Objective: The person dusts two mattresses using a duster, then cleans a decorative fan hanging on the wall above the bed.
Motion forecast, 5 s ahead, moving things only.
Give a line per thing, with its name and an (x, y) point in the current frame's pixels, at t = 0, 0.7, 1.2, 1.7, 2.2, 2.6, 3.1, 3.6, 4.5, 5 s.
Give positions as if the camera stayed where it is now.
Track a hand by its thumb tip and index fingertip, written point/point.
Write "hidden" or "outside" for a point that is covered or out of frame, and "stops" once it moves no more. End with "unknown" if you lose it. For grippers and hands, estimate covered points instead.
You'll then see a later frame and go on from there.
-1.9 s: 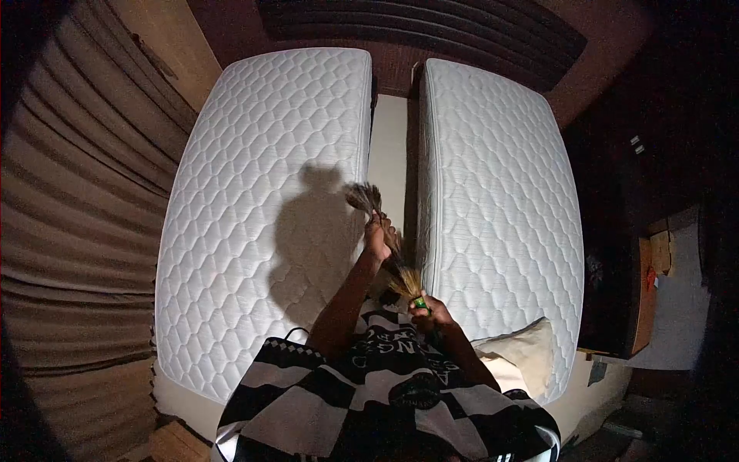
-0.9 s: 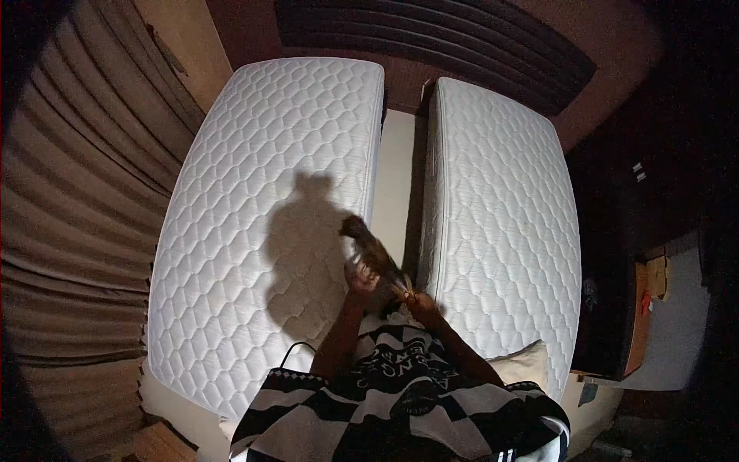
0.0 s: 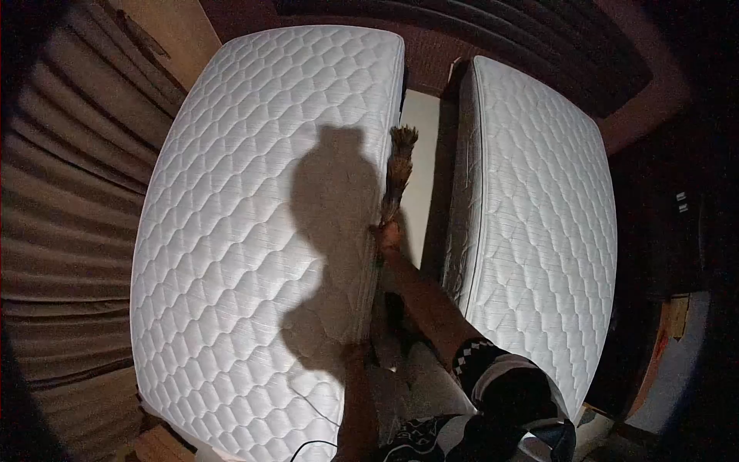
brown feather duster: (394, 191) (396, 190) (397, 199) (450, 238) (414, 230) (370, 263) (440, 241) (370, 233) (286, 301) (308, 247)
white quilted mattress: (275, 214) (276, 215) (270, 221) (278, 254) stops
left hand: (366, 342)/(359, 343) (367, 349)/(363, 352) (367, 353)/(363, 357) (367, 374)/(364, 374) (280, 348)/(264, 340) (279, 348)/(263, 340) (280, 346)/(264, 338) (280, 346)/(266, 338) (293, 345)/(283, 338) (277, 346)/(263, 340)
right hand: (371, 227)/(382, 224) (381, 222)/(386, 223) (381, 252)/(384, 248) (429, 280)/(432, 271) (417, 274)/(418, 271) (409, 300)/(413, 293) (430, 281)/(432, 276) (403, 271)/(406, 270) (336, 276)/(338, 273) (345, 298)/(356, 303)

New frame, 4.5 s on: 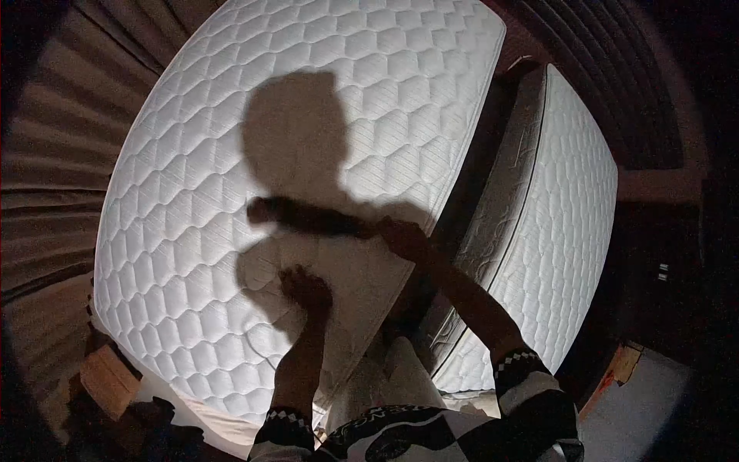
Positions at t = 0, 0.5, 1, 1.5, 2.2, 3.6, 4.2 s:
brown feather duster: (333, 223) (385, 168) (356, 242) (362, 238) (387, 102) (273, 67) (441, 117)
left hand: (315, 277)/(303, 267) (311, 275)/(293, 265) (320, 215)/(340, 218) (341, 208)/(353, 211) (230, 221)/(206, 206) stops
right hand: (405, 208)/(403, 206) (417, 233)/(419, 243) (405, 302)/(407, 289) (407, 300)/(398, 307) (394, 159)/(390, 156) (311, 82)/(315, 80) (436, 163)/(437, 157)

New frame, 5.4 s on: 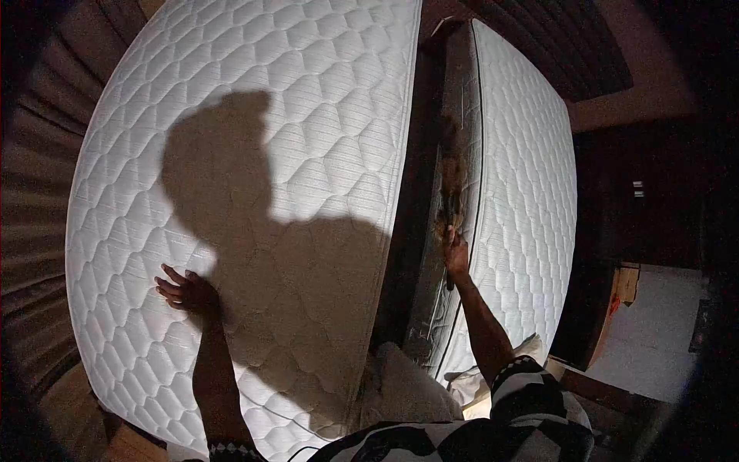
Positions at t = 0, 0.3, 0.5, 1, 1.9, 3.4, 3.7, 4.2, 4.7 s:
brown feather duster: (450, 196) (357, 254) (441, 180) (385, 268) (510, 290) (372, 243) (408, 115) (428, 91) (365, 75)
left hand: (183, 273)/(163, 267) (188, 270)/(164, 267) (190, 268)/(169, 264) (335, 240)/(346, 229) (459, 200)/(470, 212) (298, 293)/(276, 290) (308, 297)/(288, 295) (271, 178)/(218, 181) (244, 142)/(206, 174)
right hand: (442, 234)/(440, 243) (408, 263)/(411, 257) (439, 210)/(438, 218) (448, 320)/(438, 305) (543, 344)/(521, 360) (425, 247)/(417, 237) (432, 152)/(429, 151) (416, 136)/(414, 137) (398, 105)/(397, 105)

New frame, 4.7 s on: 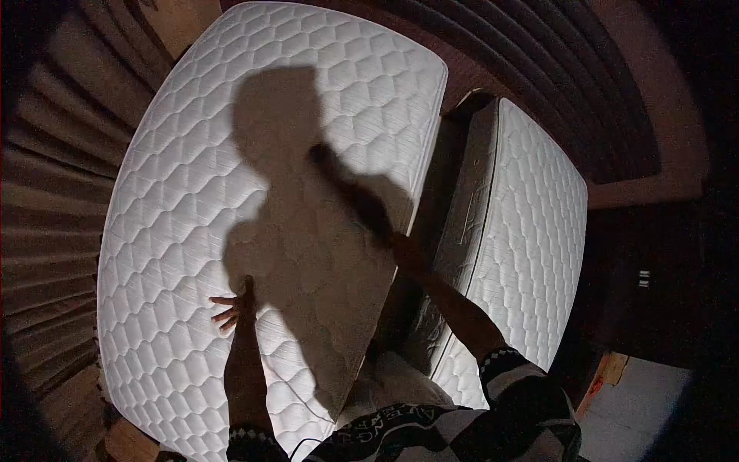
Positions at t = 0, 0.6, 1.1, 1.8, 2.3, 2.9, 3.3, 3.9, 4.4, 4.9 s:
brown feather duster: (364, 206) (411, 159) (275, 137) (214, 111) (235, 73) (312, 168) (365, 181) (370, 230) (357, 250) (330, 285)
left hand: (248, 271)/(218, 290) (238, 278)/(213, 298) (240, 278)/(213, 296) (244, 287)/(215, 301) (247, 287)/(215, 301) (243, 284)/(216, 299) stops
right hand: (389, 245)/(390, 240) (396, 186)/(387, 186) (313, 165)/(314, 161) (237, 116)/(245, 108) (226, 104)/(230, 100) (356, 183)/(355, 178) (401, 218)/(399, 210) (389, 279)/(385, 269) (392, 271)/(392, 264) (374, 300)/(368, 292)

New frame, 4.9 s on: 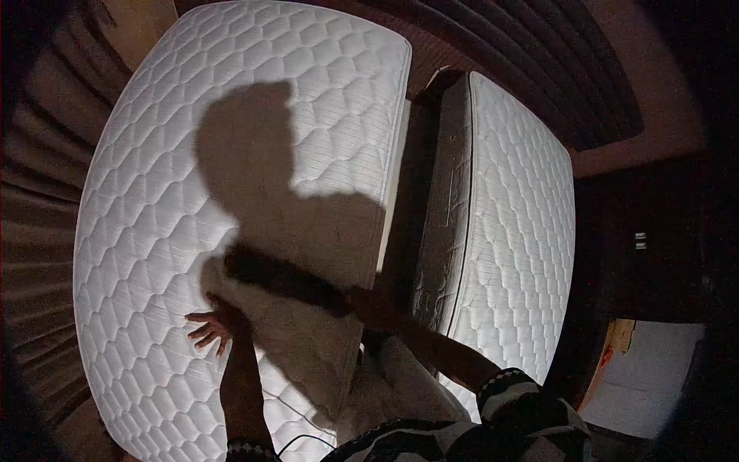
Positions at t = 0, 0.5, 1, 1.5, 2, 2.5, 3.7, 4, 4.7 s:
brown feather duster: (306, 288) (351, 203) (431, 101) (428, 86) (396, 63) (349, 69) (420, 77) (345, 130) (398, 75)
left hand: (209, 294)/(186, 319) (207, 294)/(185, 315) (221, 243)/(198, 244) (247, 198)/(222, 200) (247, 197)/(222, 199) (244, 199)/(220, 201) (242, 206)/(218, 203) stops
right hand: (357, 299)/(350, 291) (388, 210)/(383, 202) (417, 128)/(415, 124) (419, 113)/(418, 111) (401, 96)/(402, 99) (382, 95)/(378, 94) (400, 96)/(402, 99) (382, 122)/(385, 122) (390, 115)/(390, 116)

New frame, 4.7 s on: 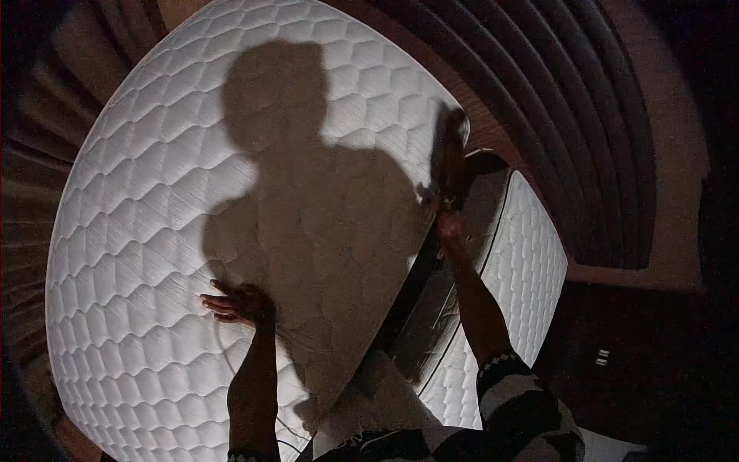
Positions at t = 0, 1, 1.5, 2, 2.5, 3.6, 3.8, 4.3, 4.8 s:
brown feather duster: (449, 173) (421, 88) (336, 27) outside (221, 31) (214, 111) (315, 27) (324, 79) (322, 227)
left hand: (239, 283)/(211, 282) (235, 292)/(209, 285) (238, 294)/(209, 285) (244, 296)/(214, 288) (247, 295)/(213, 287) (245, 293)/(213, 287) (244, 292)/(211, 285) (241, 287)/(209, 284) (239, 282)/(210, 282)
right hand: (423, 217)/(422, 214) (394, 87)/(393, 89) (314, 37)/(317, 44) (248, 18)/(253, 17) (221, 56)/(226, 55) (259, 86)/(259, 83) (303, 64)/(305, 63) (347, 127)/(350, 128) (385, 246)/(381, 236)

